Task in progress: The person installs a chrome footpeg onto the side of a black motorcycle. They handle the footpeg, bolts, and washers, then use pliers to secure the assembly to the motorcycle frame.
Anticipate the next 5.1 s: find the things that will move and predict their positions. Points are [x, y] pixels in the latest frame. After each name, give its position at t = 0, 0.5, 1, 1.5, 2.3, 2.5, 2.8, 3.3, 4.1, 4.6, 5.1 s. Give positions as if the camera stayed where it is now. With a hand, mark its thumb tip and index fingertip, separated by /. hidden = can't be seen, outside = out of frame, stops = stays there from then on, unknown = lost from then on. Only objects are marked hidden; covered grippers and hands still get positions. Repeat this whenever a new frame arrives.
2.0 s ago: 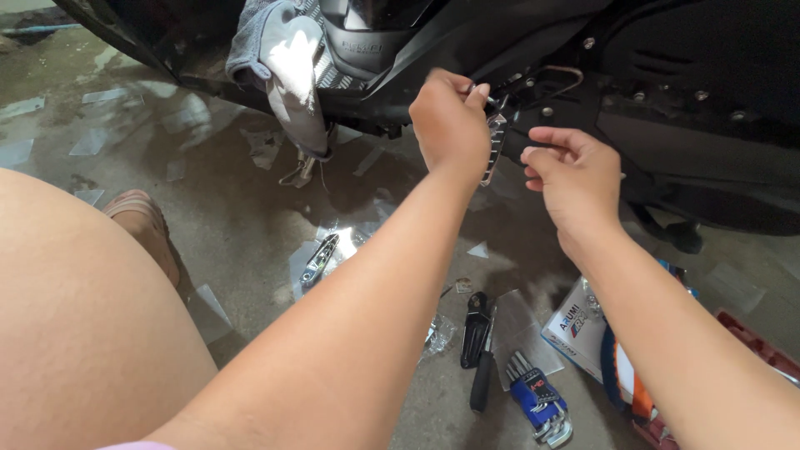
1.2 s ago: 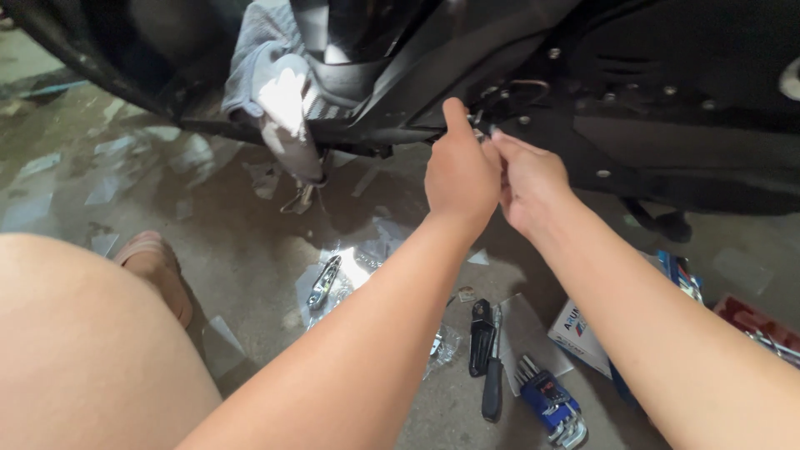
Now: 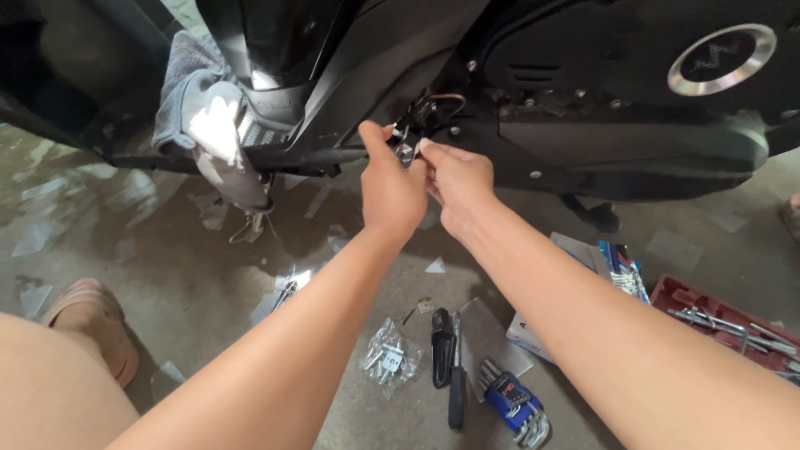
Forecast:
chrome footpeg: [405, 153] [403, 155] [406, 141] [407, 149] [403, 150] [408, 157] [411, 170] [405, 165] [414, 151] [420, 142] [414, 152]
left hand: [419, 157]/[385, 130] [414, 160]/[386, 133] [399, 112]/[400, 134] [395, 124]/[430, 155] [394, 122]/[431, 155] [396, 120]/[430, 151] [394, 123]/[410, 159] [388, 121]/[406, 157] [404, 122]/[407, 148] [391, 124]/[426, 165] [390, 123]/[419, 165]
right hand: [425, 142]/[417, 146] [421, 138]/[416, 146] [414, 143]/[392, 175] [405, 148]/[391, 181] [414, 146]/[386, 173] [423, 138]/[397, 167] [413, 133]/[397, 173] [406, 135]/[395, 171] [443, 146]/[428, 143] [432, 145]/[425, 144] [430, 142]/[423, 146]

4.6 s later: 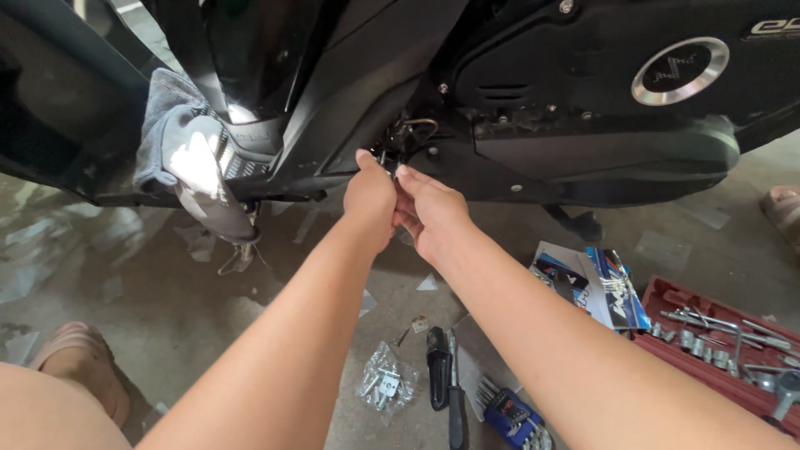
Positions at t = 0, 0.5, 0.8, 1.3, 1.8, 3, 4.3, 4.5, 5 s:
chrome footpeg: [390, 169] [385, 178] [384, 180] [369, 181] [381, 179] [384, 196] [381, 213] [378, 221] [386, 219]
orange and blue pliers: [519, 390] [519, 390] [519, 390] [519, 390] [519, 390] [519, 390] [150, 155] [190, 151] [221, 169]
left hand: [361, 153]/[398, 190] [359, 153]/[392, 191] [358, 164]/[387, 187] [362, 183]/[386, 199] [370, 180]/[388, 189] [365, 148]/[391, 172] [368, 166]/[380, 174] stops
right hand: [402, 171]/[396, 170] [400, 167]/[394, 171] [365, 148]/[380, 169] [355, 156]/[375, 172] [352, 169]/[375, 173] [509, 226]/[499, 218] [237, 149]/[219, 127] [261, 161]/[238, 134] [270, 169]/[253, 150]

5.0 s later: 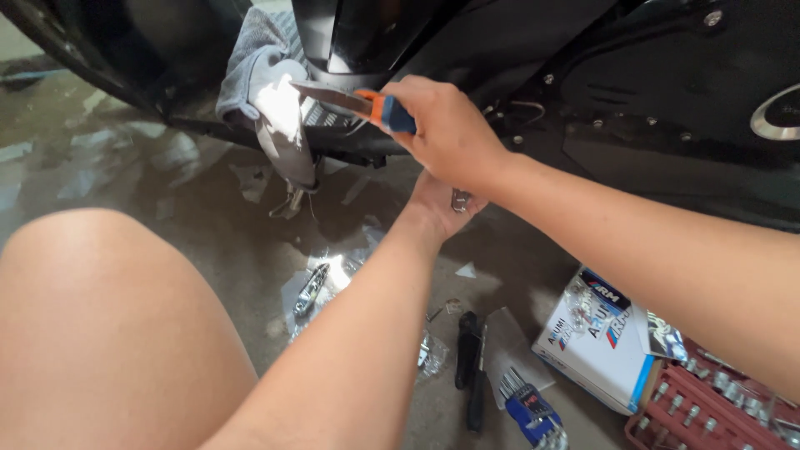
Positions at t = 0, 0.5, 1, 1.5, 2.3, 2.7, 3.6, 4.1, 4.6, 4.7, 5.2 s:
chrome footpeg: [460, 199] [457, 192] [458, 190] [457, 198] [476, 151] [501, 157] [488, 165] [493, 161] [473, 148] [479, 146] [482, 157]
orange and blue pliers: [379, 109] [371, 81] [388, 105] [440, 126] [632, 333] [664, 353] [664, 353] [664, 353] hidden hidden hidden
left hand: [459, 147]/[467, 155] [463, 148]/[468, 154] [458, 140]/[463, 153] [462, 134]/[483, 146] [488, 162]/[456, 137] [519, 161]/[489, 138] [509, 176]/[492, 142] [491, 160]/[476, 144] [476, 157]/[465, 137] stops
right hand: [386, 123]/[378, 99] [384, 112]/[388, 95] [392, 124]/[386, 103] [444, 157]/[432, 124] [595, 346]/[623, 338] [535, 208]/[528, 197] [505, 174]/[498, 164] [504, 161]/[489, 165] [478, 154]/[472, 167] [484, 158]/[485, 164] [501, 142]/[490, 148]

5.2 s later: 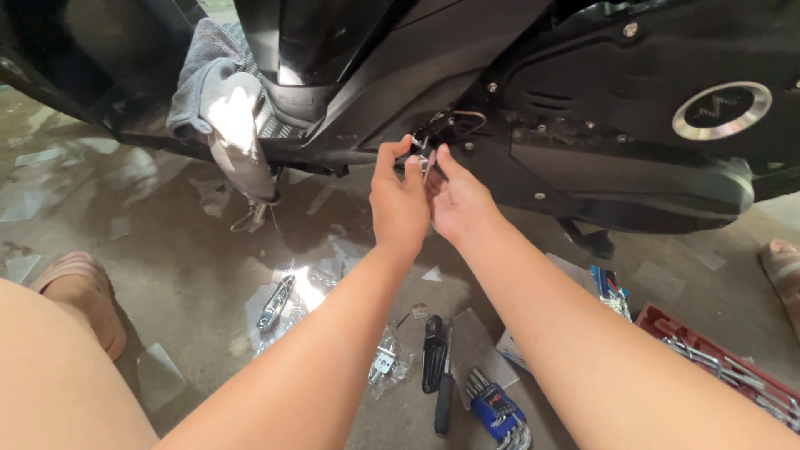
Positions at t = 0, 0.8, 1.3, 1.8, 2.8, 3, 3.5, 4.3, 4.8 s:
chrome footpeg: [424, 162] [423, 160] [426, 152] [416, 168] hidden hidden [421, 170] [426, 181] [421, 171]
left hand: [412, 157]/[409, 141] [415, 163]/[411, 145] [427, 153]/[409, 145] [429, 157]/[407, 161] [414, 162]/[428, 177] [425, 165]/[432, 170] [401, 137]/[419, 171] [409, 139]/[415, 176] [411, 132]/[414, 176]
right hand: [443, 147]/[433, 154] [438, 147]/[429, 153] [441, 162]/[430, 165] [441, 153]/[436, 157] [411, 143]/[432, 166] [410, 138]/[436, 163] [414, 177]/[402, 200] [413, 164]/[410, 180] [432, 137]/[409, 171]

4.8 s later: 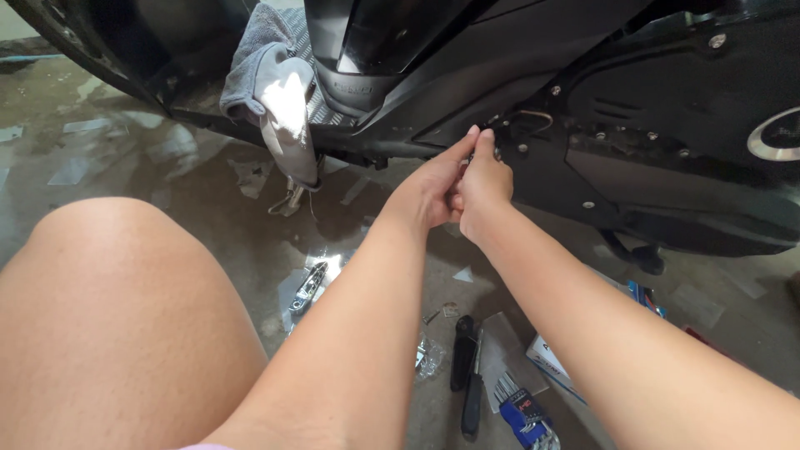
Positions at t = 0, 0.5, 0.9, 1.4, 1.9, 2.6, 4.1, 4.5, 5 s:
chrome footpeg: [476, 165] [471, 155] [471, 156] [467, 158] [474, 160] [476, 178] [481, 158] [480, 171] [481, 150]
left hand: [470, 125]/[470, 170] [473, 131]/[488, 169] [469, 131]/[486, 166] [468, 132]/[476, 171] [470, 130]/[466, 169] [478, 132]/[502, 158] [466, 140]/[475, 163] [467, 137]/[486, 157] [470, 145]/[471, 163]
right hand: [490, 132]/[464, 164] [490, 133]/[459, 165] [488, 133]/[459, 169] [491, 135]/[455, 172] [502, 137]/[464, 168] [532, 228]/[501, 247] [472, 160]/[466, 185] [466, 164]/[473, 181] [469, 141]/[477, 169]

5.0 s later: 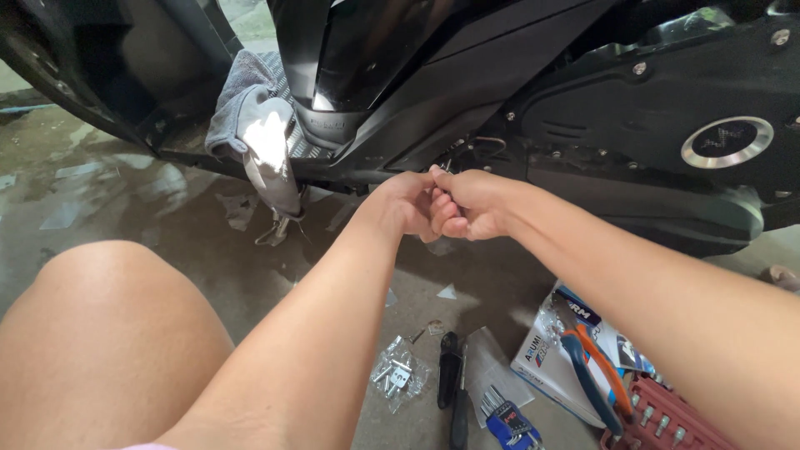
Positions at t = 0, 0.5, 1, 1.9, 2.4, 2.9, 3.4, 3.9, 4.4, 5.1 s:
chrome footpeg: [445, 175] [441, 186] [443, 187] [435, 199] [439, 187] [433, 208] [447, 192] [447, 192] [451, 206] [449, 180]
left hand: [437, 170]/[437, 187] [442, 164]/[433, 191] [436, 166]/[441, 187] [400, 193]/[426, 210] [404, 190]/[425, 203] [421, 190]/[422, 209] [429, 174]/[441, 199] [441, 176]/[452, 187] [461, 179]/[462, 199] [470, 180]/[456, 202]
right hand: [432, 168]/[439, 193] [450, 159]/[441, 193] [441, 161]/[442, 196] [442, 163]/[422, 192] [430, 167]/[419, 198] [440, 184]/[419, 213] [453, 173]/[441, 202] [445, 170]/[448, 198] [473, 188]/[438, 218] [502, 268]/[484, 284]

